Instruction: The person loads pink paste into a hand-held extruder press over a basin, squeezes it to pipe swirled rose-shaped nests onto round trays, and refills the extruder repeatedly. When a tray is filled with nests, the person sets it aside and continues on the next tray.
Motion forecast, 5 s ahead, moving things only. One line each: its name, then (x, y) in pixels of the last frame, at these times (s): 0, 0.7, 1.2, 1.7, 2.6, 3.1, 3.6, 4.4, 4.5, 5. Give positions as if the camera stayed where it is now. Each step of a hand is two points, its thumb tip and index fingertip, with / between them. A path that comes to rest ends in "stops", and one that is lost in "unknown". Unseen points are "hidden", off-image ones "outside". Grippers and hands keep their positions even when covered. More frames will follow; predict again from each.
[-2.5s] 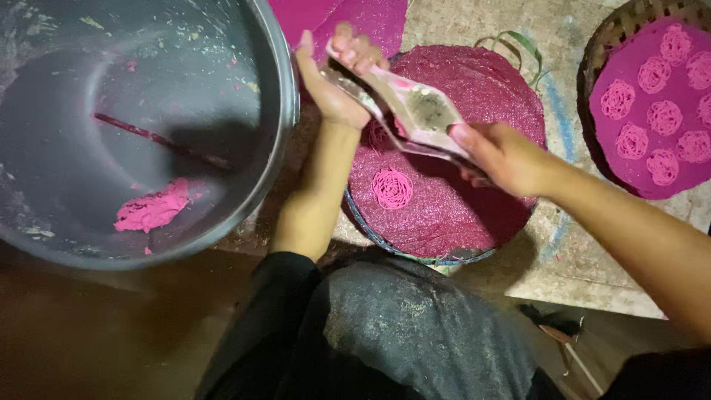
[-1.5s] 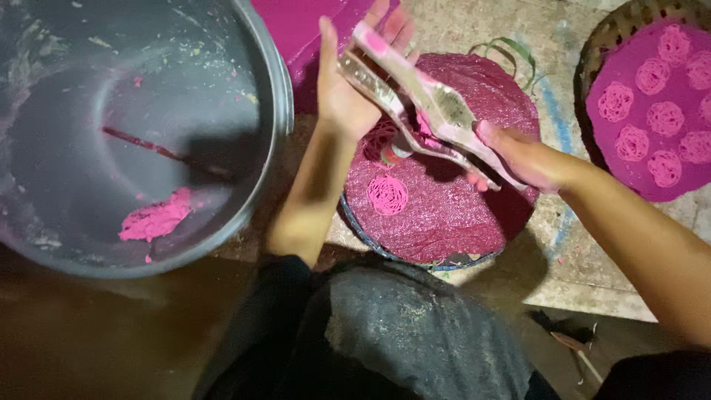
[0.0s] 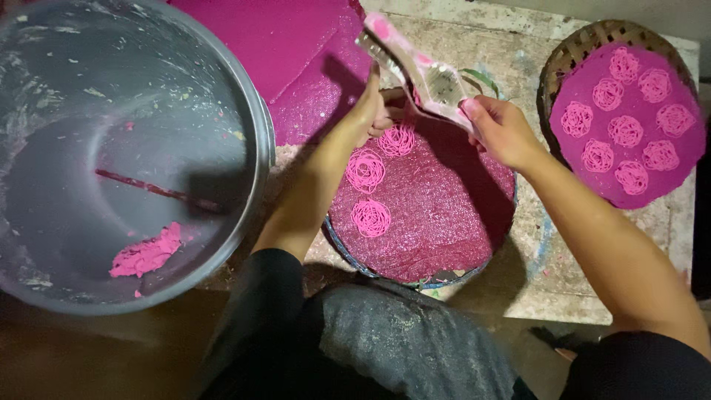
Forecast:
metal hand-held extruder press: (431, 87) (290, 197) (155, 253) (165, 170) (72, 168) (105, 165) (87, 178) (99, 136) (114, 153) (105, 162)
thin paste-covered spatula: (158, 190) (158, 190) (158, 190) (158, 190) (158, 190) (157, 161) (156, 122) (156, 127) (176, 134) (139, 136)
left hand: (376, 60)/(407, 91) (315, 219)/(324, 176) (137, 230)/(144, 202) (172, 210)/(181, 204) (111, 187)/(39, 146) (132, 214)/(132, 202) (105, 234)/(112, 213) (132, 182)/(133, 162) (141, 205)/(119, 162) (159, 192)/(56, 132)
right hand: (468, 103)/(463, 119) (371, 241)/(361, 143) (237, 277)/(247, 250) (154, 141)/(85, 111) (127, 212)/(53, 203) (214, 193)/(212, 180) (234, 151)/(204, 125) (215, 158)/(199, 142) (232, 149)/(218, 138) (207, 153)/(183, 125)

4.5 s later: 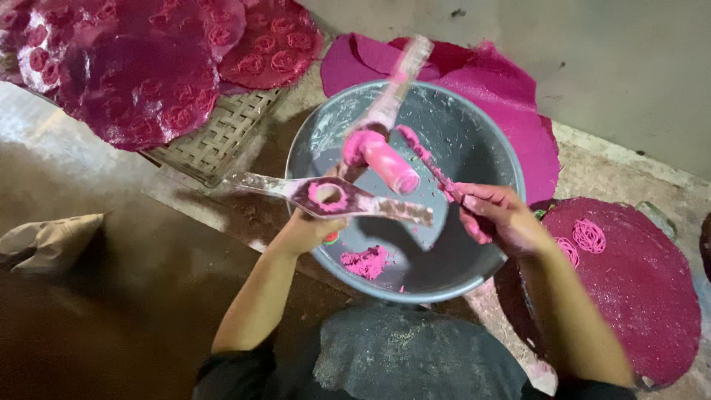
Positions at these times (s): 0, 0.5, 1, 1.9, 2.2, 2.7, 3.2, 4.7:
metal hand-held extruder press: (350, 176) (364, 179) (361, 172) (309, 189) (307, 192) (307, 184) (377, 199) (346, 157)
thin paste-covered spatula: (438, 174) (427, 167) (413, 176) (423, 267) (398, 267) (425, 288) (430, 204) (384, 199)
left hand: (349, 221)/(345, 184) (382, 214)/(352, 149) (375, 207)/(346, 146) (331, 203)/(313, 184) (328, 204)/(312, 187) (326, 193)/(307, 168) (379, 215)/(375, 171) (355, 173)/(343, 138)
right hand: (466, 198)/(444, 188) (449, 195)/(444, 170) (451, 201)/(427, 169) (456, 277)/(444, 272) (418, 275)/(398, 266) (458, 304)/(425, 284) (454, 210)/(445, 201) (399, 220)/(391, 200)

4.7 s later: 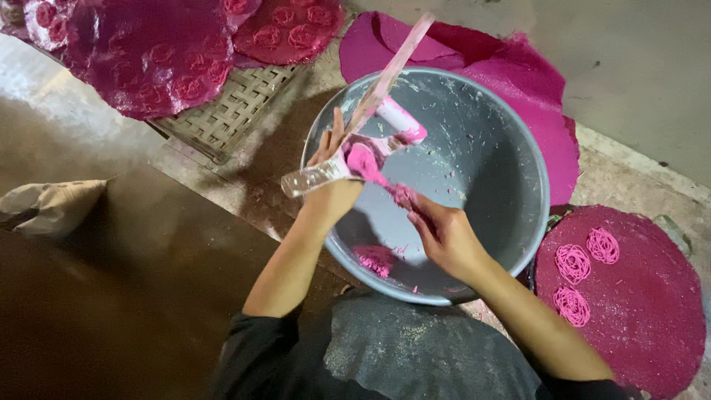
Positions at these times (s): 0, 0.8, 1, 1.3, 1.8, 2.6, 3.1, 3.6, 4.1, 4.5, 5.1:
metal hand-held extruder press: (361, 147) (373, 181) (368, 167) (335, 127) (446, 223) (449, 217) outside (704, 383) (689, 359) (638, 316) (621, 297)
thin paste-covered spatula: (398, 193) (406, 188) (406, 185) (393, 227) hidden hidden (393, 204) stops
left hand: (369, 163)/(360, 126) (369, 200)/(375, 158) (365, 189)/(359, 149) (339, 171)/(345, 157) (408, 248)/(420, 218) (419, 239)/(431, 198) (480, 312)/(473, 268) (496, 267)/(490, 231) (648, 268)/outside (581, 232)/(606, 224) (554, 203)/(581, 211)
right hand: (411, 217)/(405, 196) (446, 204)/(442, 193) (434, 206)/(430, 196) (428, 244)/(409, 233) (538, 201)/(520, 118) (483, 291)/(448, 257) outside/(652, 370) outside/(675, 393) outside/(634, 391) (700, 361)/(633, 359) (672, 345)/(625, 369)

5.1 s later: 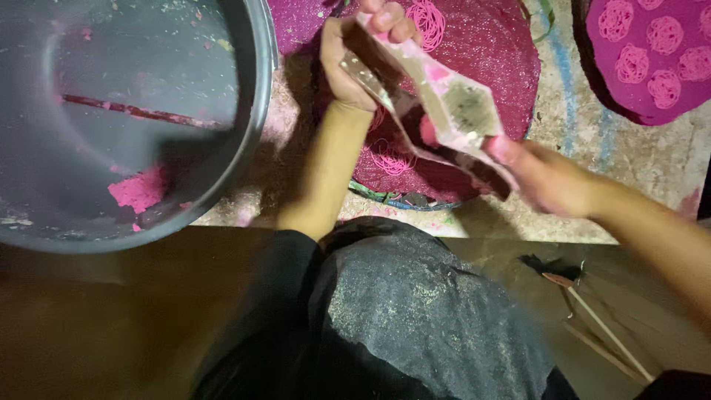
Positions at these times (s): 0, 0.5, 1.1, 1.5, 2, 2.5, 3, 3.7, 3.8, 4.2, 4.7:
metal hand-held extruder press: (444, 111) (446, 103) (470, 97) (464, 121) (463, 83) (462, 72) (467, 53) (551, 100) (559, 110) (581, 128) (582, 132)
left hand: (332, 19)/(367, 16) (339, 5)/(377, 13) (366, 154)/(369, 111) (338, 17)/outside outside outside (393, 46)/(412, 56) (380, 120)/(381, 109) (383, 107)/(388, 97) (400, 118)/(409, 95) (405, 95)/(423, 72)
right hand: (498, 145)/(481, 177) (498, 131)/(484, 163) (534, 132)/(483, 158) (526, 142)/(476, 177) (510, 109)/(501, 153) (506, 96)/(505, 135) (512, 86)/(486, 100) (580, 158)/(522, 132) (585, 173)/(527, 136) (597, 192)/(554, 140) (595, 195)/(565, 142)

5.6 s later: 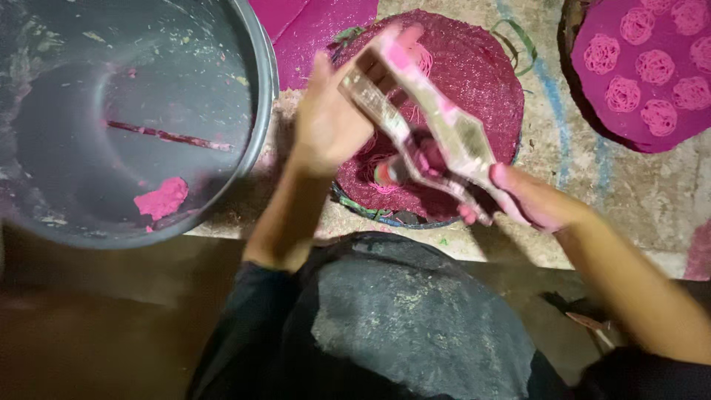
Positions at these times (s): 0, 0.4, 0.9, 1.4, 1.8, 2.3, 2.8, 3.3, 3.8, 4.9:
metal hand-held extruder press: (442, 144) (440, 102) (439, 87) (436, 75) (442, 70) (469, 160) (468, 158) (469, 147) (475, 126) (559, 166)
left hand: (315, 53)/(397, 24) (333, 13)/(362, 33) (332, 5)/(361, 29) outside/(362, 9) (392, 81)/(401, 68) (382, 58)/(419, 72) (375, 73)/(400, 102) (378, 68)/(403, 97) (415, 99)/(440, 126) (410, 153)/(427, 127)
right hand: (505, 167)/(465, 191) (485, 124)/(486, 163) (470, 114)/(483, 145) (476, 102)/(482, 125) (481, 98)/(474, 113) (521, 176)/(495, 215) (505, 180)/(506, 204) (507, 172)/(506, 177) (509, 158)/(507, 178) (566, 218)/(518, 200)

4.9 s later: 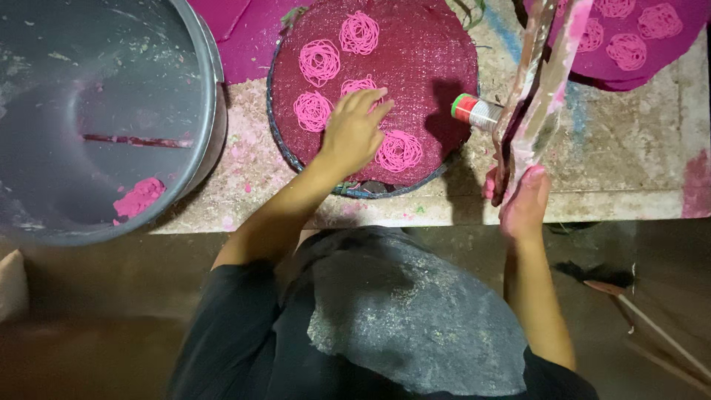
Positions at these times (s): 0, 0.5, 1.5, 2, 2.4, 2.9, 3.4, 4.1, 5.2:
metal hand-held extruder press: (528, 117) (287, 264) (136, 126) (66, 156) (63, 163) (63, 157) (41, 141) (104, 135) (62, 129)
thin paste-covered spatula: (137, 140) (137, 140) hidden hidden (269, 169) (223, 182) (189, 163) (84, 119) (91, 101)
left hand: (380, 128)/(393, 99) (306, 265)/(307, 247) (156, 172)/(169, 165) (97, 159)/(60, 144) (94, 160)/(50, 142) (90, 156)/(53, 141) (74, 149)/(20, 127) (129, 153)/(110, 129) (82, 144)/(51, 115)
right hand: (540, 168)/(496, 161) (342, 265)/(339, 209) (155, 75)/(111, 35) (234, 125)/(239, 122) (296, 172)/(287, 171) (240, 192)/(224, 183) (203, 162)/(191, 154) (92, 113)/(104, 112) (121, 106)/(124, 97)

